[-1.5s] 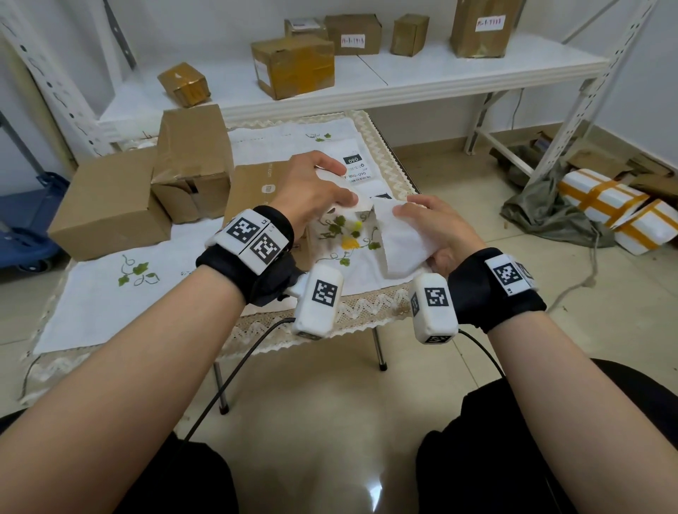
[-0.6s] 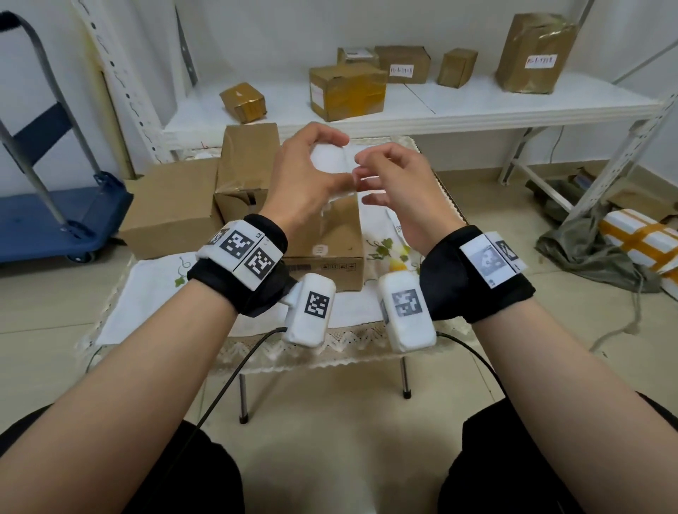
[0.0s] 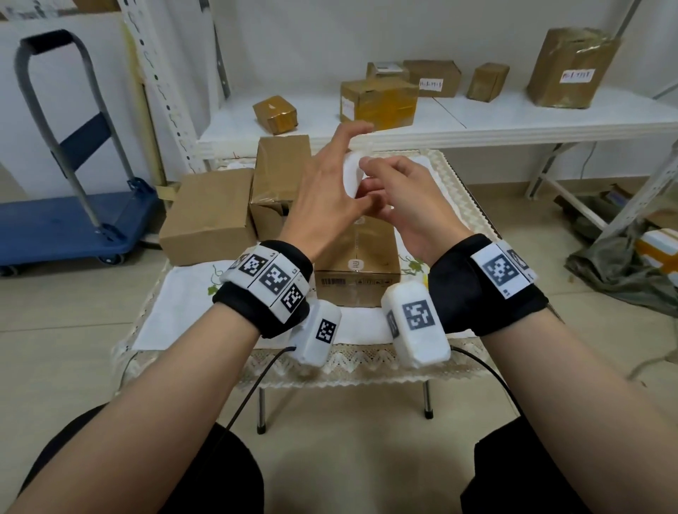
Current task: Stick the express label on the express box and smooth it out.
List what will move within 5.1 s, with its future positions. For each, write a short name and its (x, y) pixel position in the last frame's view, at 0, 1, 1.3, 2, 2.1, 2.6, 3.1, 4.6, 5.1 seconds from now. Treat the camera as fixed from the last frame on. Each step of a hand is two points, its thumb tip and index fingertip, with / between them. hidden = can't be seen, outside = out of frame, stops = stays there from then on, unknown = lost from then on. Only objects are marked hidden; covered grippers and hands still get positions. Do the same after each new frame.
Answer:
white printed express label: (354, 173) (379, 199) (382, 196) (366, 194) (359, 194) (351, 196) (352, 193) (356, 214) (357, 217)
left hand: (384, 197)/(370, 132) (367, 170)/(369, 178) (380, 208)/(357, 192) (328, 203)/(320, 180) (324, 204)/(320, 174) (326, 186)/(311, 164) (322, 184)/(308, 164) (348, 228)/(344, 205) (351, 237)/(346, 208)
right hand: (362, 161)/(365, 170) (379, 179)/(371, 181) (382, 179)/(377, 178) (381, 187)/(391, 185) (380, 197)/(384, 185) (375, 209)/(386, 196) (380, 210)/(385, 182) (376, 225)/(362, 208) (380, 231)/(360, 221)

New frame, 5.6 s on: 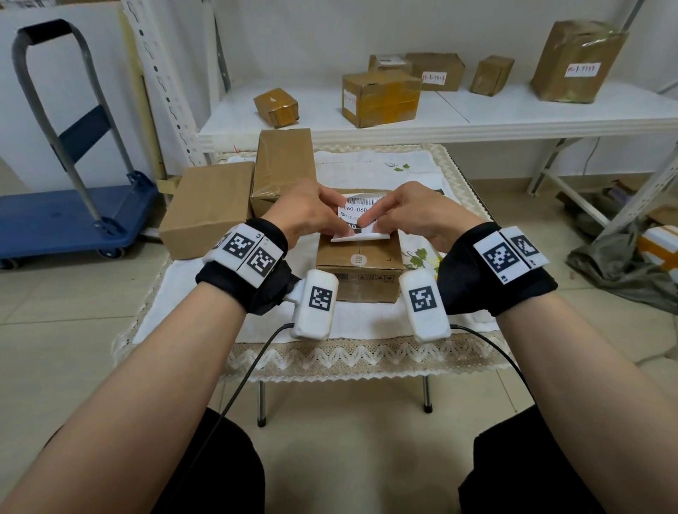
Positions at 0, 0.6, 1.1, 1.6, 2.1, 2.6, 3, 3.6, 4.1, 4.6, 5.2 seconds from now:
white printed express label: (358, 216) (359, 219) (358, 219) (359, 221) (366, 220) (364, 223) (360, 227) (361, 223) (361, 223) (360, 223) (391, 227)
brown cardboard express box with round sticker: (359, 251) (359, 251) (359, 251) (359, 251) (359, 251) (359, 251) (359, 251) (359, 251) (360, 245) (358, 234) (379, 236)
left hand: (353, 234)/(347, 205) (354, 235)/(346, 208) (350, 229)/(342, 215) (364, 201)/(354, 225) (358, 241)/(357, 234) (363, 237)/(360, 244) (360, 246)/(360, 219) (359, 251)/(346, 197) (350, 242)/(324, 197) (359, 218)/(339, 214) (389, 211)/(379, 233)
right hand: (381, 227)/(362, 224) (383, 219)/(361, 222) (381, 219)/(366, 222) (363, 196)/(372, 225) (373, 245)/(375, 238) (370, 234)/(368, 236) (364, 252)/(366, 224) (362, 249)/(369, 195) (378, 243)/(403, 190) (380, 233)/(398, 187) (379, 189)/(405, 149)

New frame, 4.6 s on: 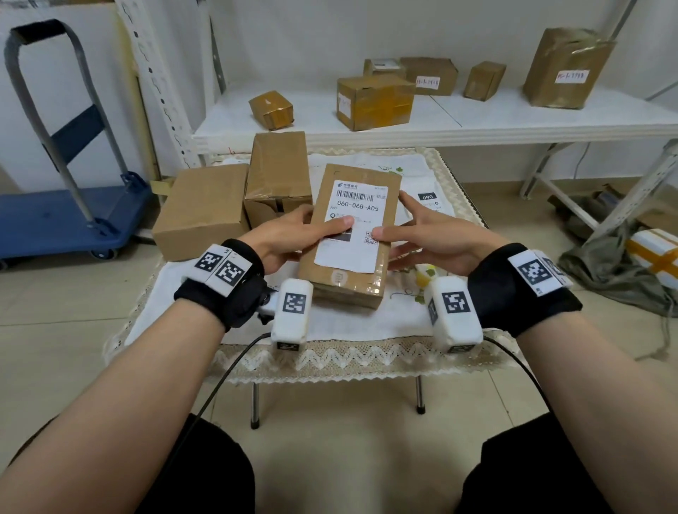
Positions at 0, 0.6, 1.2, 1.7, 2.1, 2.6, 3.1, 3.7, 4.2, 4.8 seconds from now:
white printed express label: (353, 226) (382, 229) (376, 233) (378, 241) (377, 236) (377, 247) (385, 242) (382, 240) (385, 239) (388, 250)
brown cardboard express box with round sticker: (351, 236) (371, 238) (366, 242) (366, 248) (366, 245) (365, 249) (369, 248) (370, 247) (370, 247) (373, 257)
left hand: (351, 220)/(332, 216) (381, 214)/(371, 235) (371, 224)/(363, 235) (378, 225)/(356, 227) (373, 225)/(354, 230) (375, 223)/(366, 240) (383, 223)/(357, 225) (376, 213)/(372, 235) (380, 205)/(375, 231) (385, 221)/(368, 227)
right hand: (372, 235)/(391, 190) (371, 193)/(396, 153) (388, 180)/(415, 153) (377, 177)/(405, 145) (374, 171)/(399, 138) (361, 179)/(379, 139) (369, 165)/(391, 126) (362, 182)/(381, 140) (362, 164)/(391, 120) (361, 165)/(388, 124)

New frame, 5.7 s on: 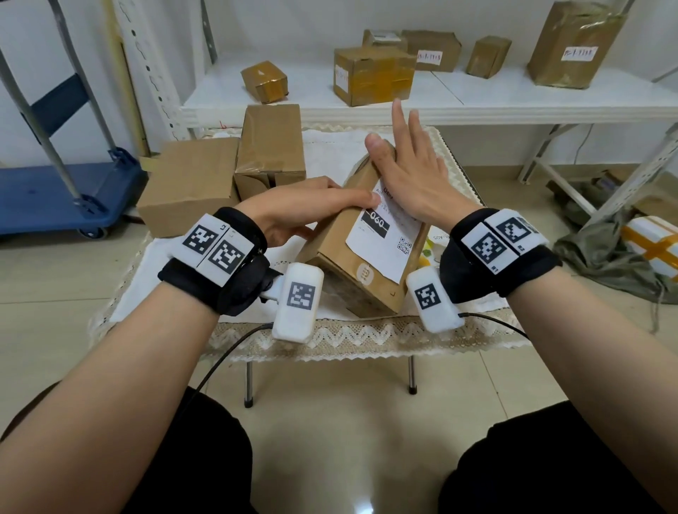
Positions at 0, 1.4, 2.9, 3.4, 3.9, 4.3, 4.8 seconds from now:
white printed express label: (385, 229) (366, 198) (340, 167) (364, 175) (369, 183) (378, 214) (374, 219)
brown cardboard express box with round sticker: (367, 236) (354, 209) (334, 183) (357, 181) (358, 192) (364, 218) (366, 224)
left hand: (380, 196)/(366, 215) (356, 172)/(359, 194) (326, 152)/(332, 174) (344, 160)/(345, 179) (356, 187)/(344, 192) (360, 208)/(349, 207) (360, 211)/(350, 218)
right hand: (370, 139)/(393, 104) (360, 164)/(382, 124) (347, 183)/(367, 138) (389, 159)/(426, 147) (366, 161)/(402, 108) (373, 153)/(406, 111) (364, 163)/(392, 118)

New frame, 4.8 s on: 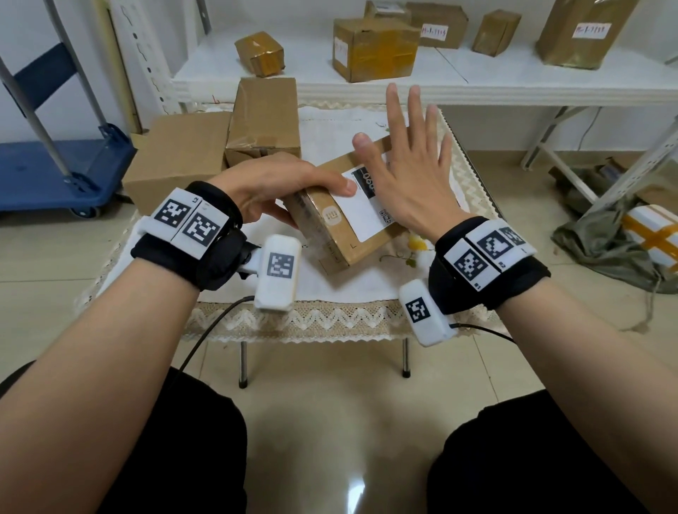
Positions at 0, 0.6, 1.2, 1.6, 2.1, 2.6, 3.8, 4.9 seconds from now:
white printed express label: (370, 198) (375, 203) (372, 209) (364, 201) (373, 178) (370, 182) (382, 187) (366, 154)
brown cardboard express box with round sticker: (361, 203) (362, 209) (361, 214) (360, 203) (366, 182) (365, 186) (371, 188) (378, 179)
left hand: (355, 189)/(345, 197) (354, 195)/(344, 199) (347, 203)/(339, 198) (334, 184)/(316, 155) (339, 165)/(330, 153) (345, 171)/(334, 156) (352, 176)/(345, 159) (353, 168)/(341, 169)
right hand: (360, 138)/(392, 89) (369, 131)/(402, 85) (371, 132)/(403, 91) (357, 139)/(377, 145) (380, 129)/(401, 129) (367, 133)/(392, 92) (375, 111)/(389, 90) (349, 128)/(380, 73)

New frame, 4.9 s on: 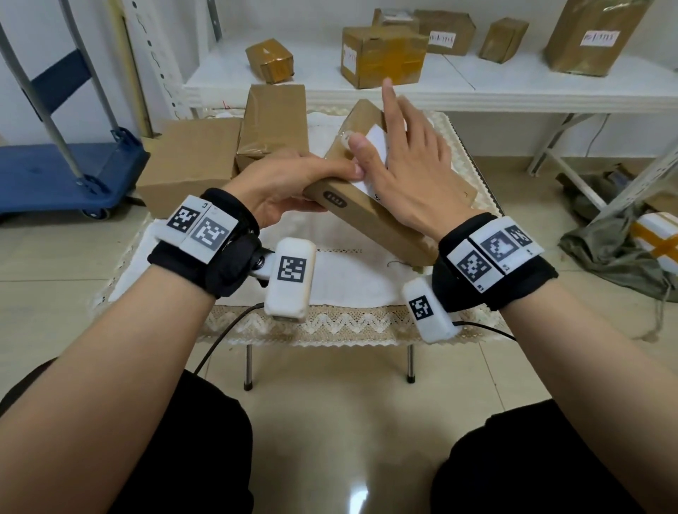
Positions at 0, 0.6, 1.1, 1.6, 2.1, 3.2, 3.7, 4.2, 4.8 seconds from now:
white printed express label: (375, 161) (388, 185) (397, 210) (392, 196) (391, 219) (376, 224) (372, 202) (363, 220) (360, 235)
brown cardboard express box with round sticker: (387, 185) (382, 185) (384, 202) (382, 194) (378, 222) (368, 228) (368, 209) (363, 229) (361, 239)
left hand: (363, 175)/(350, 176) (361, 165)/(348, 172) (365, 161)/(355, 171) (367, 149)/(351, 156) (373, 156)/(358, 163) (374, 161)/(354, 171) (365, 176)/(352, 173) (355, 148)/(347, 178) (405, 155)/(381, 108)
right hand: (359, 136)/(390, 82) (370, 103)/(414, 56) (354, 118)/(392, 72) (364, 107)/(403, 73) (360, 116)/(394, 73) (376, 102)/(400, 80) (404, 106)/(379, 146) (388, 130)/(366, 171) (391, 126)/(360, 160)

